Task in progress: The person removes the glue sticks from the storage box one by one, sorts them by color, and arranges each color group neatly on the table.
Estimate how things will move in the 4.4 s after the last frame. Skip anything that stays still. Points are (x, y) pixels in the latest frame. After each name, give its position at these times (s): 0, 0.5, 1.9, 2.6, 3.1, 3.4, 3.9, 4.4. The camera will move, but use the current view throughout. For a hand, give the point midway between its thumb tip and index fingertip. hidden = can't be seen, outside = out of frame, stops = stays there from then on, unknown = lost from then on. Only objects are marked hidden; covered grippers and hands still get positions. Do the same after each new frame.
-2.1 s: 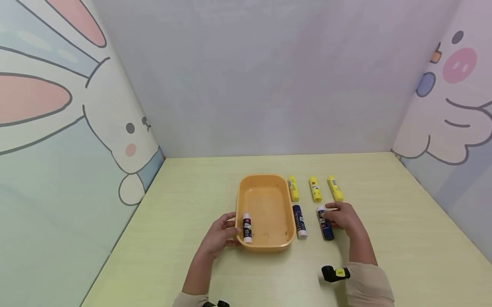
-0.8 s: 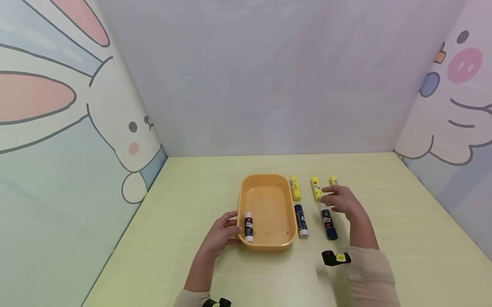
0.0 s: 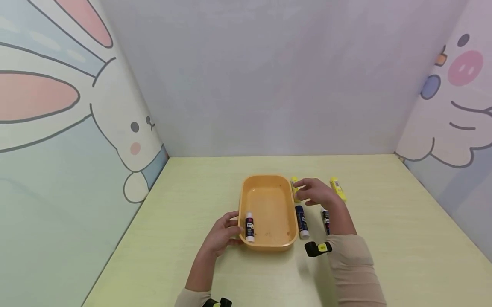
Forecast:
dark blue glue stick with white ends: (250, 227) (250, 227) (250, 227) (250, 227) (248, 225) (248, 224) (250, 220) (254, 216)
right hand: (295, 193) (277, 197) (254, 216) (248, 216) (246, 217) (245, 218) (247, 212) (251, 208)

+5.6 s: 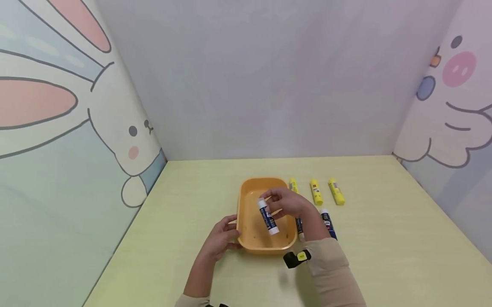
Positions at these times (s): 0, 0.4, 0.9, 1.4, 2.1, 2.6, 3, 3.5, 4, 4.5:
dark blue glue stick with white ends: (268, 217) (275, 217) (285, 217) (297, 217) (312, 218) (323, 221) (331, 222) (342, 222) (350, 225) (350, 225)
right hand: (263, 207) (270, 206) (280, 207) (292, 206) (310, 206) (321, 209) (331, 210) (342, 212) (351, 215) (352, 217)

